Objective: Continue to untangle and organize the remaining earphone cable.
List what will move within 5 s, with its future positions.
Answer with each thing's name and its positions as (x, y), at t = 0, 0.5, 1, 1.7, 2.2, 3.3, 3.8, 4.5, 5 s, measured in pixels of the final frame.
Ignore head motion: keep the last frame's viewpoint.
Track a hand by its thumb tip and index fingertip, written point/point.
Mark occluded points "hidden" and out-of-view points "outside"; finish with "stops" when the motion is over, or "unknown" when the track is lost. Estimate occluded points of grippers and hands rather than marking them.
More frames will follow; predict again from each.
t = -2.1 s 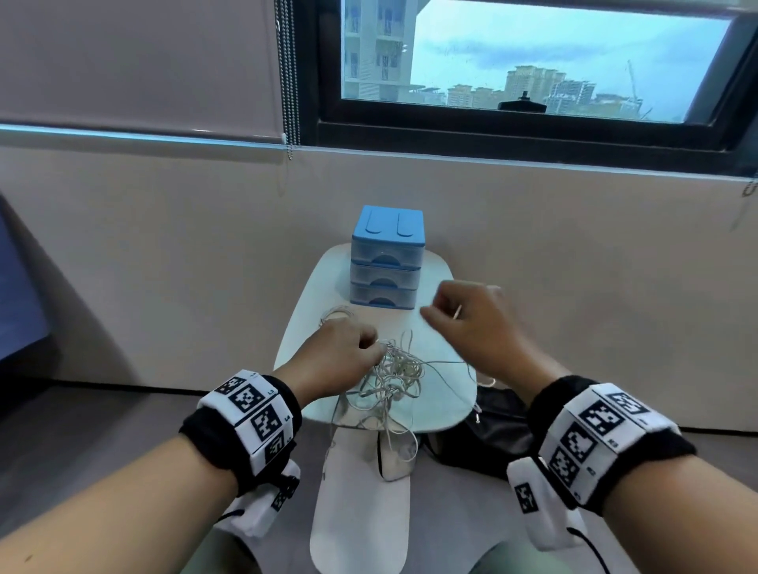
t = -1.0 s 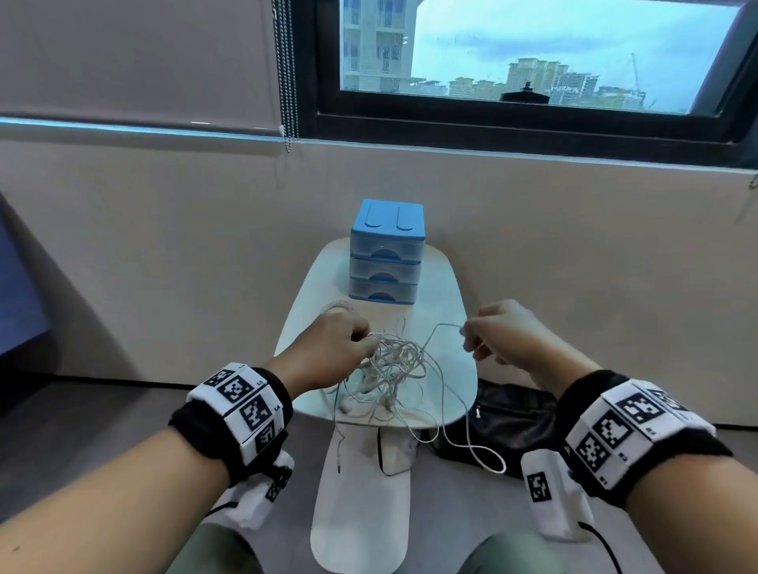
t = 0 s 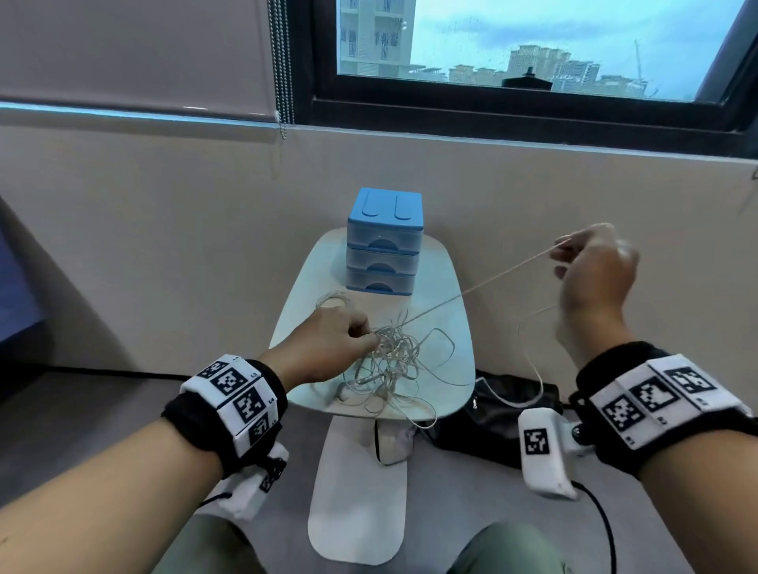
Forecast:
tangled bunch of white earphones: (388, 359) (383, 366) (392, 384) (372, 377) (377, 383) (377, 381) (378, 386) (379, 368) (379, 372)
left hand: (376, 335)/(363, 348) (376, 323)/(363, 329) (378, 368)/(393, 343) (349, 341)/(361, 339) (359, 355)/(367, 355) (371, 344)/(370, 348) (362, 365)/(363, 366) (383, 329)/(387, 330) (375, 316)/(382, 307)
right hand: (585, 239)/(562, 247) (517, 280)/(533, 279) (411, 388)/(425, 393) (400, 361)/(406, 361) (393, 368)/(399, 368) (391, 369)/(400, 366) (392, 371)/(401, 367) (389, 317)/(399, 296) (392, 319)/(399, 323)

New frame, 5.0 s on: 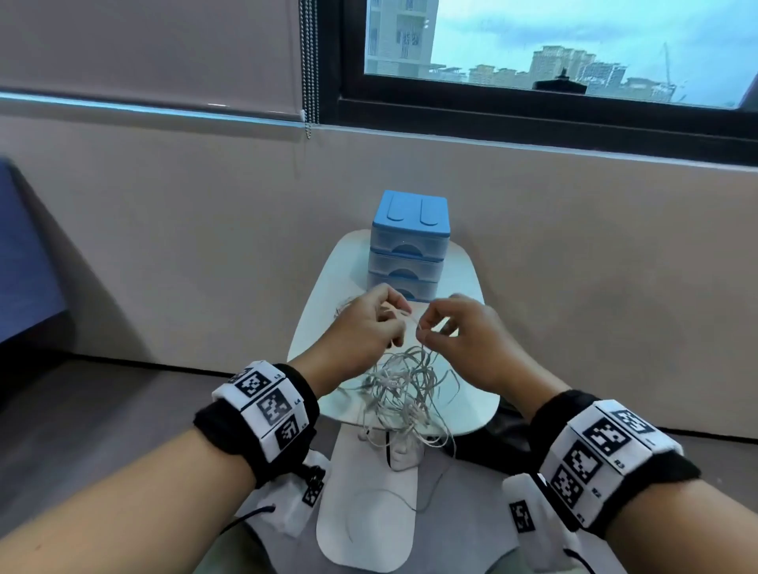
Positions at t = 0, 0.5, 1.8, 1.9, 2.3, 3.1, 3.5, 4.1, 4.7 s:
tangled bunch of white earphones: (403, 385) (402, 379) (406, 384) (404, 383) (395, 381) (414, 373) (414, 377) (418, 383) (413, 374)
left hand: (400, 326)/(408, 317) (420, 316)/(426, 341) (423, 338)/(417, 340) (419, 329)/(413, 333) (410, 267)/(406, 274) (407, 303)/(418, 302) (424, 311)/(430, 317) (429, 347)/(433, 348) (382, 337)/(384, 335)
right hand: (417, 330)/(425, 335) (426, 287)/(425, 256) (448, 194)/(433, 206) (451, 184)/(439, 191) (407, 328)/(405, 344) (434, 191)/(416, 215) (426, 185)/(404, 209) (503, 101)/(468, 118) (553, 330)/(545, 346)

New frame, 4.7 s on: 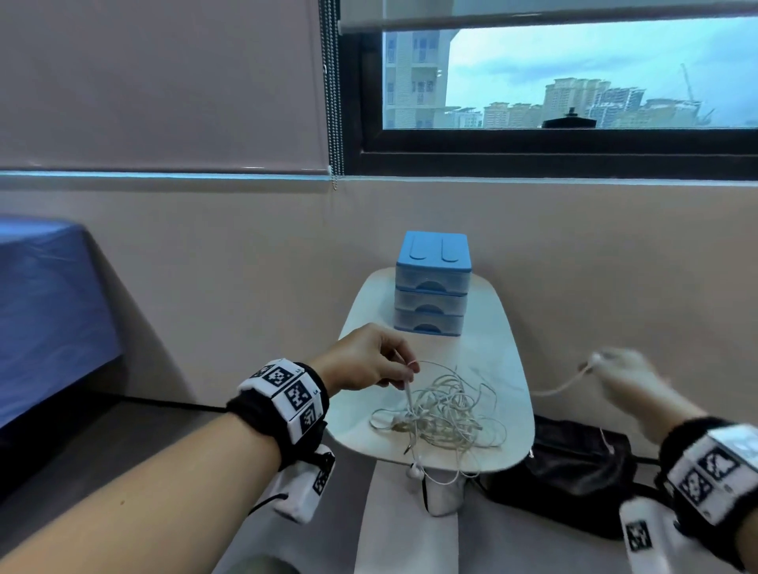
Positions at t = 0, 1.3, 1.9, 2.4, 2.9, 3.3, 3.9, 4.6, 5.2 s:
tangled bunch of white earphones: (443, 409) (452, 422) (448, 415) (444, 420) (446, 416) (443, 416) (454, 421) stops
left hand: (409, 373)/(411, 370) (425, 417)/(444, 384) (434, 380)/(438, 362) (450, 368)/(426, 369) (441, 376)/(442, 378) (429, 324)/(428, 328) (438, 357)/(441, 381) (464, 361)/(465, 368) (442, 389)/(461, 377)
right hand: (584, 360)/(578, 378) (468, 356)/(464, 358) (463, 356)/(461, 360) (456, 388)/(448, 378) (448, 364)/(446, 354) (472, 365)/(452, 370) (575, 96)/(581, 105) (490, 351)/(485, 346) (502, 358)/(500, 380)

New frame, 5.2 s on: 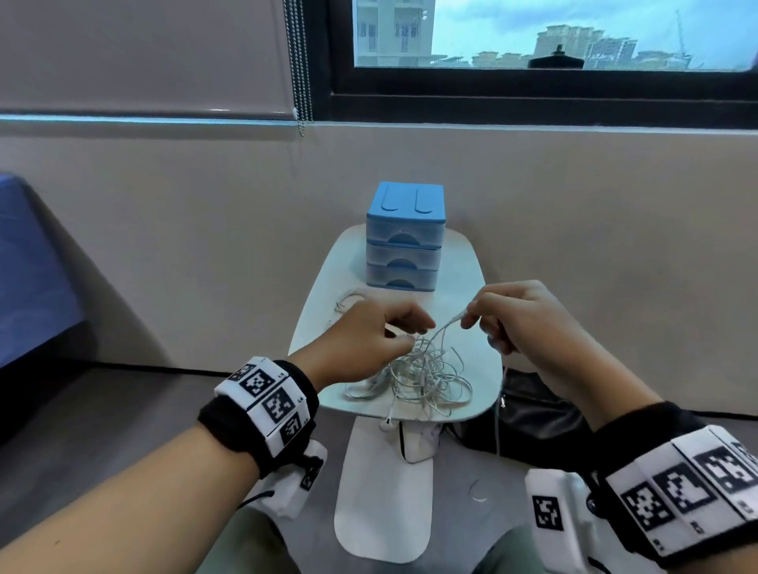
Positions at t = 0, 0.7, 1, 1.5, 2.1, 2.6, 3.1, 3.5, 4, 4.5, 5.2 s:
tangled bunch of white earphones: (423, 370) (415, 370) (408, 370) (402, 361) (392, 367) (397, 354) (408, 346) (408, 344) (397, 353) (386, 359) (382, 366)
left hand: (411, 342)/(430, 329) (417, 332)/(404, 340) (417, 320)/(405, 329) (404, 309)/(394, 318) (384, 315)/(384, 317) (399, 327)/(404, 305) (426, 335)/(418, 316) (419, 333)/(403, 327) (413, 314)/(390, 327) (392, 331)/(371, 331) (407, 363)/(396, 331)
right hand: (471, 309)/(468, 331) (457, 326)/(469, 358) (412, 354)/(435, 365) (424, 342)/(430, 346) (434, 333)/(440, 341) (470, 201)/(478, 217) (491, 152)/(480, 161) (504, 154)/(488, 164) (459, 320)/(456, 305) (474, 349)/(479, 353) (470, 290)/(475, 299)

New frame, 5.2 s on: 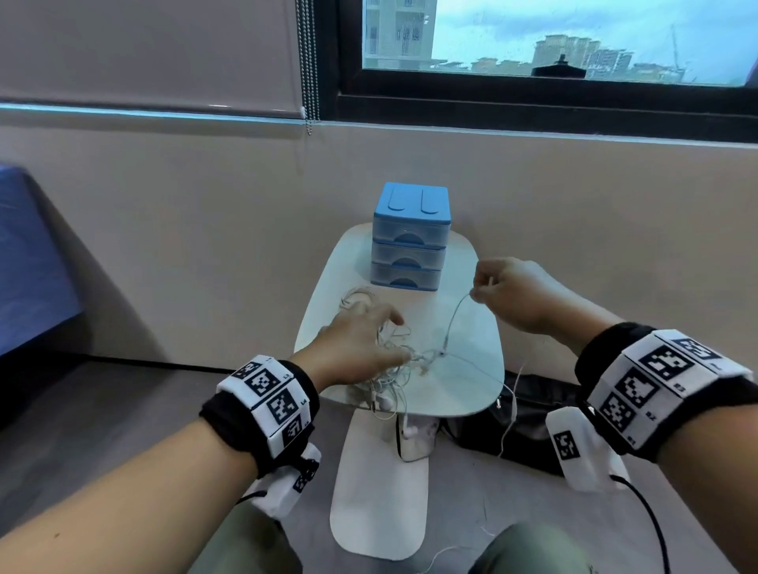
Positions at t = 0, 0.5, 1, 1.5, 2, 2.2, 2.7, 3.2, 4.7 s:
tangled bunch of white earphones: (388, 361) (396, 365) (388, 373) (391, 370) (392, 369) (393, 367) (405, 352) (431, 383) (404, 271)
left hand: (414, 358)/(402, 327) (401, 368)/(391, 352) (396, 363)/(386, 349) (398, 362)/(388, 348) (386, 373)/(388, 349) (388, 374)/(395, 343) (387, 349)/(398, 332) (415, 371)/(417, 372) (389, 253)/(391, 252)
right hand: (476, 288)/(481, 297) (432, 349)/(441, 341) (418, 379)/(438, 387) (453, 337)/(454, 341) (461, 332)/(457, 338) (462, 330)/(459, 336) (483, 255)/(481, 270) (463, 277)/(460, 290) (444, 276)/(452, 268)

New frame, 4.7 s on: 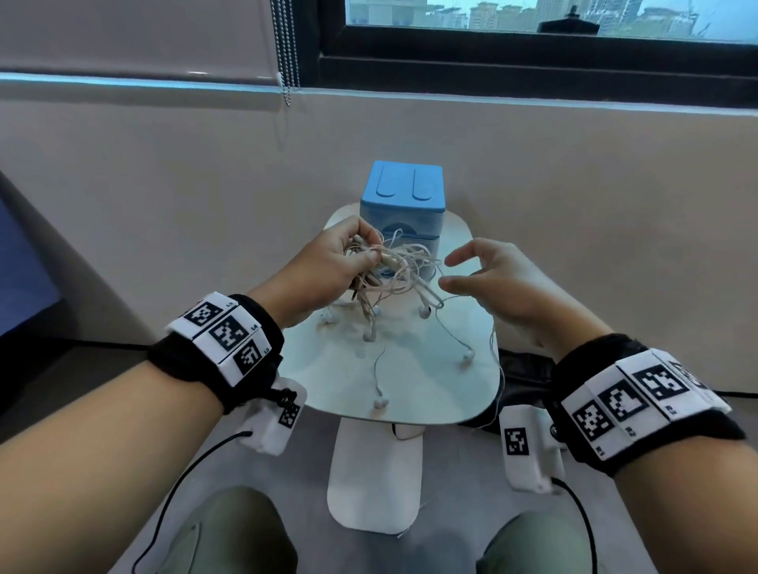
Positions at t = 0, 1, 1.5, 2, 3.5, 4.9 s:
tangled bunch of white earphones: (393, 272) (390, 297) (400, 299) (404, 311) (403, 311) (395, 305)
left hand: (376, 253)/(379, 252) (388, 305)/(386, 296) (396, 294)/(392, 288) (404, 317)/(396, 304) (392, 304)/(406, 297) (406, 297)/(408, 297)
right hand: (437, 278)/(446, 267) (477, 229)/(470, 237) (455, 276)/(455, 286) (446, 293)/(446, 293) (428, 262)/(424, 278) (421, 234)/(419, 258)

